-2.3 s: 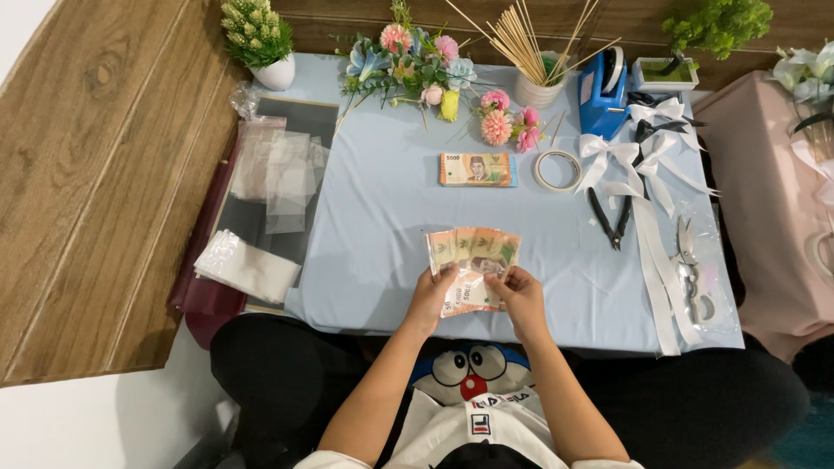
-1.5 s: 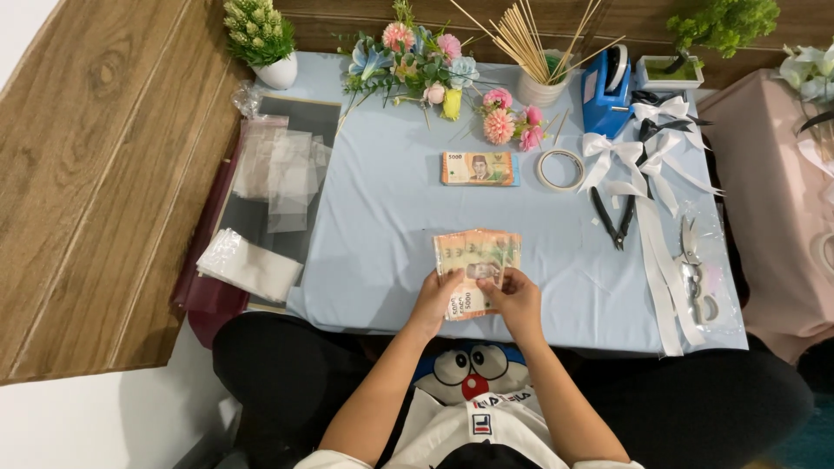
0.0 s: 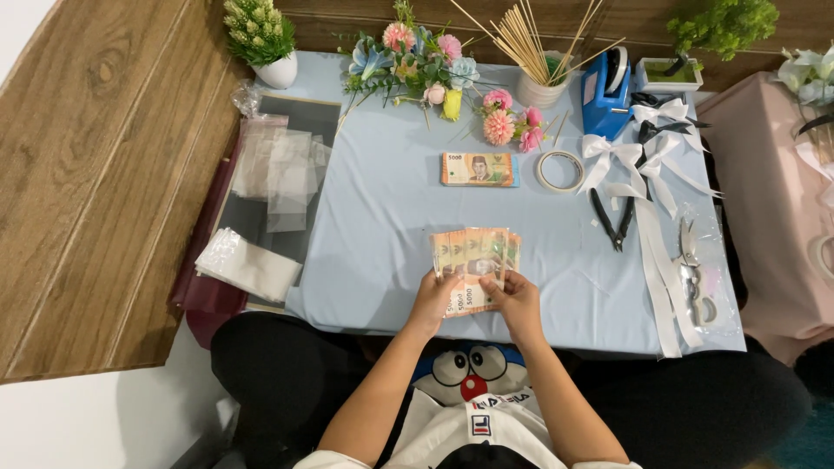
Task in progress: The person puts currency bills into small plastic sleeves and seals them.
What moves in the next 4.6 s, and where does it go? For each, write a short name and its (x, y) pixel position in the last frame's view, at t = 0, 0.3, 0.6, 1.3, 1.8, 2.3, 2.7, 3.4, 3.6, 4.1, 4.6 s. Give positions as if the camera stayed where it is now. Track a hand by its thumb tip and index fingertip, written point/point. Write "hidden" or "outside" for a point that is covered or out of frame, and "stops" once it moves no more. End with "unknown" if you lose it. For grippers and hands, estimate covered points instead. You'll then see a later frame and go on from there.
stack of sleeved orange banknotes: (470, 271) (471, 268) (471, 268) (449, 267) (467, 272) (471, 271) (429, 261) (472, 272) (471, 270) (430, 259) (468, 270)
left hand: (465, 270)/(461, 267) (464, 268)/(460, 263) (465, 265)/(458, 262) (454, 262)/(449, 256) (473, 270)/(465, 263) (469, 269)/(464, 265) (428, 256)/(427, 254) (463, 272)/(461, 267) (464, 268)/(460, 264) (434, 251)/(429, 248) (463, 264)/(459, 263)
right hand: (480, 279)/(486, 278) (484, 277)/(488, 281) (484, 277)/(492, 277) (487, 283)/(509, 262) (472, 290)/(487, 275) (486, 276)/(489, 279) (503, 277)/(520, 258) (482, 282)/(491, 275) (486, 277)/(489, 281) (502, 279)/(522, 262) (469, 289)/(488, 274)

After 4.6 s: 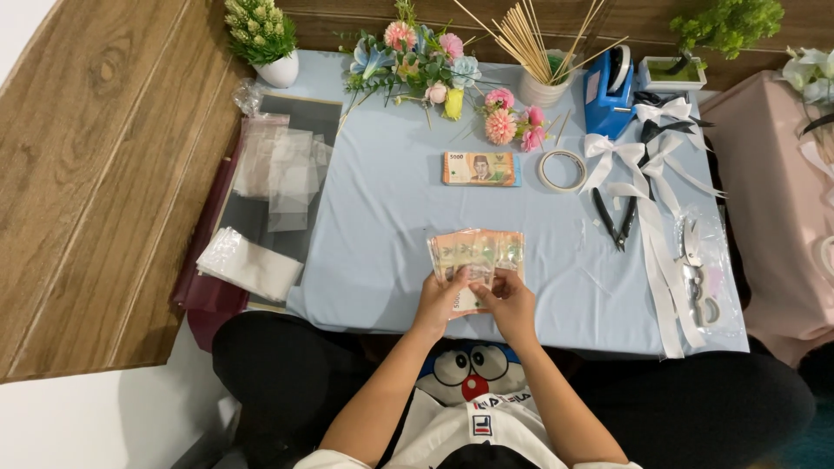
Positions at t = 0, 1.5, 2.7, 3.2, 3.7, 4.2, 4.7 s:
stack of sleeved orange banknotes: (469, 270) (469, 271) (444, 266) (472, 269) (474, 268) (476, 268) (438, 262)
left hand: (464, 264)/(460, 263) (468, 271)/(465, 265) (450, 266)/(445, 260) (460, 265)/(462, 269) (469, 267)/(462, 263) (457, 262)/(456, 262) (443, 262)/(437, 255)
right hand: (470, 289)/(490, 274) (475, 287)/(490, 276) (505, 281)/(530, 263) (471, 287)/(485, 279) (481, 282)/(488, 282) (487, 276)/(496, 277) (497, 286)/(533, 260)

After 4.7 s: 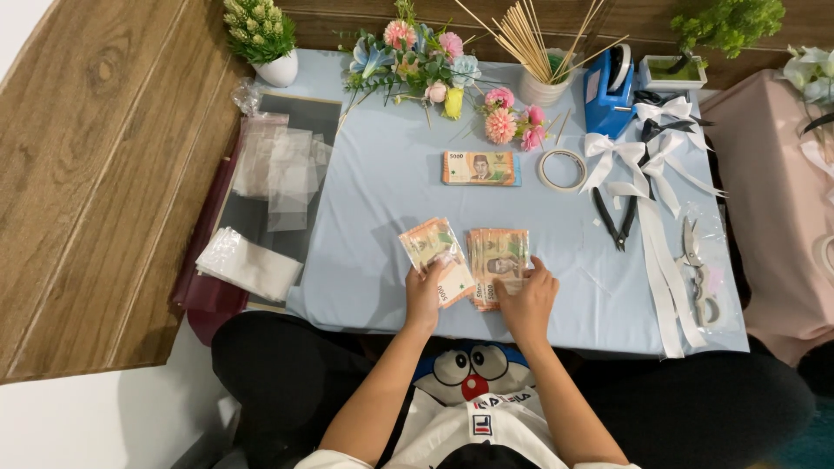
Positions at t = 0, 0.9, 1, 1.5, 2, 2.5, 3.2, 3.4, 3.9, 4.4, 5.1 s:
stack of sleeved orange banknotes: (438, 262) (475, 266) (475, 266) (493, 263) (474, 265) (476, 266) (495, 265) (496, 266) stops
left hand: (442, 261)/(437, 254) (462, 264)/(459, 263) (466, 266)/(460, 263) (447, 260)/(443, 257) (461, 268)/(454, 259) (461, 266)/(462, 266) (443, 262)/(446, 261) (442, 263)/(442, 261) (424, 266)/(404, 247) (482, 290)/(474, 267) (508, 266)/(478, 257)
right hand: (497, 286)/(533, 259) (479, 280)/(487, 285) (480, 280)/(488, 287) (503, 274)/(518, 262) (479, 287)/(498, 268) (476, 283)/(487, 275) (509, 280)/(528, 265) (506, 283)/(527, 264) (506, 286)/(536, 260) (509, 285)/(535, 262) (512, 287)/(530, 264)

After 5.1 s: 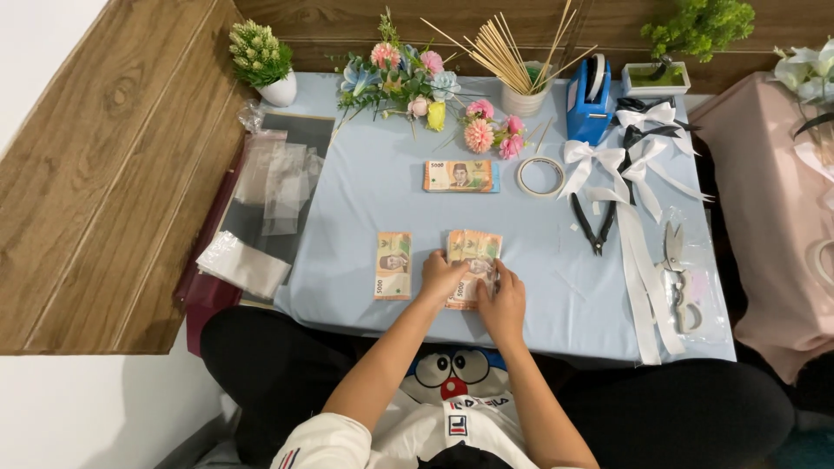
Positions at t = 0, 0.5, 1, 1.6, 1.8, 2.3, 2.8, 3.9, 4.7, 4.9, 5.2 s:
stack of sleeved orange banknotes: (472, 267) (474, 262) (475, 266) (476, 274) (477, 275) (456, 276) stops
left hand: (476, 265)/(452, 257) (469, 268)/(455, 240) (456, 273)/(468, 251) (452, 281)/(471, 253) (456, 277)/(470, 270) (441, 292)/(425, 255) (440, 295)/(428, 254) (392, 253)/(389, 246) (444, 291)/(435, 251) (445, 295)/(431, 256) (446, 291)/(434, 258)
right hand: (480, 285)/(497, 262) (487, 281)/(502, 258) (476, 290)/(477, 254) (475, 292)/(484, 254) (480, 293)/(510, 247) (475, 294)/(490, 250) (472, 296)/(497, 246) (477, 293)/(485, 255) stops

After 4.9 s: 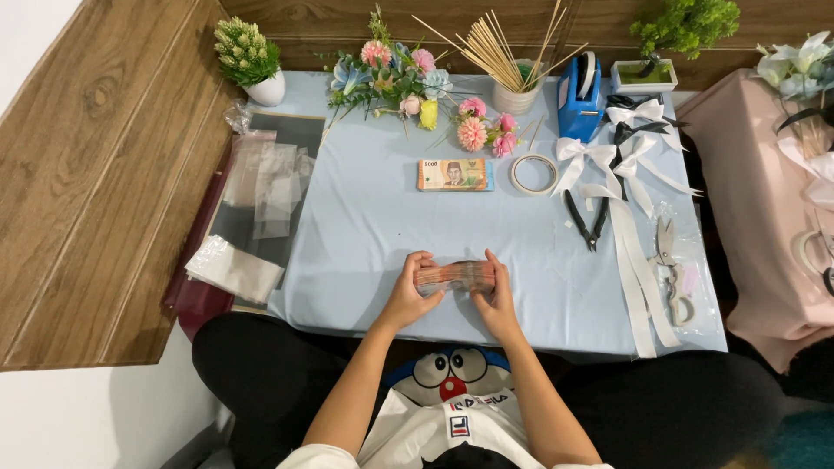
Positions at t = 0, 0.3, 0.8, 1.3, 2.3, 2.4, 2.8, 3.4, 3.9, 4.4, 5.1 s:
stack of sleeved orange banknotes: (455, 275) (455, 278) (456, 278) (471, 279) (395, 209) (370, 187) (357, 157) (352, 162) stops
small clear plastic sleeve: hidden hidden hidden hidden hidden hidden (272, 187) (272, 187) (262, 173) (341, 220) (449, 280)
left hand: (443, 296)/(428, 257) (444, 292)/(431, 259) (449, 296)/(439, 242) (447, 289)/(456, 278) (395, 211)/(386, 203) (374, 186)/(362, 178) (361, 151)/(345, 148) (299, 162)/(276, 162) (248, 181)/(250, 181) (333, 219)/(326, 202) (440, 286)/(445, 281)
right hand: (473, 293)/(488, 251) (471, 295)/(486, 250) (472, 293)/(483, 255) (472, 294)/(483, 255) (510, 277)/(528, 257) (507, 276)/(526, 258) (506, 273)/(523, 257) (504, 272)/(521, 258) (506, 273)/(518, 260) (498, 272)/(496, 262) (440, 292)/(444, 272)

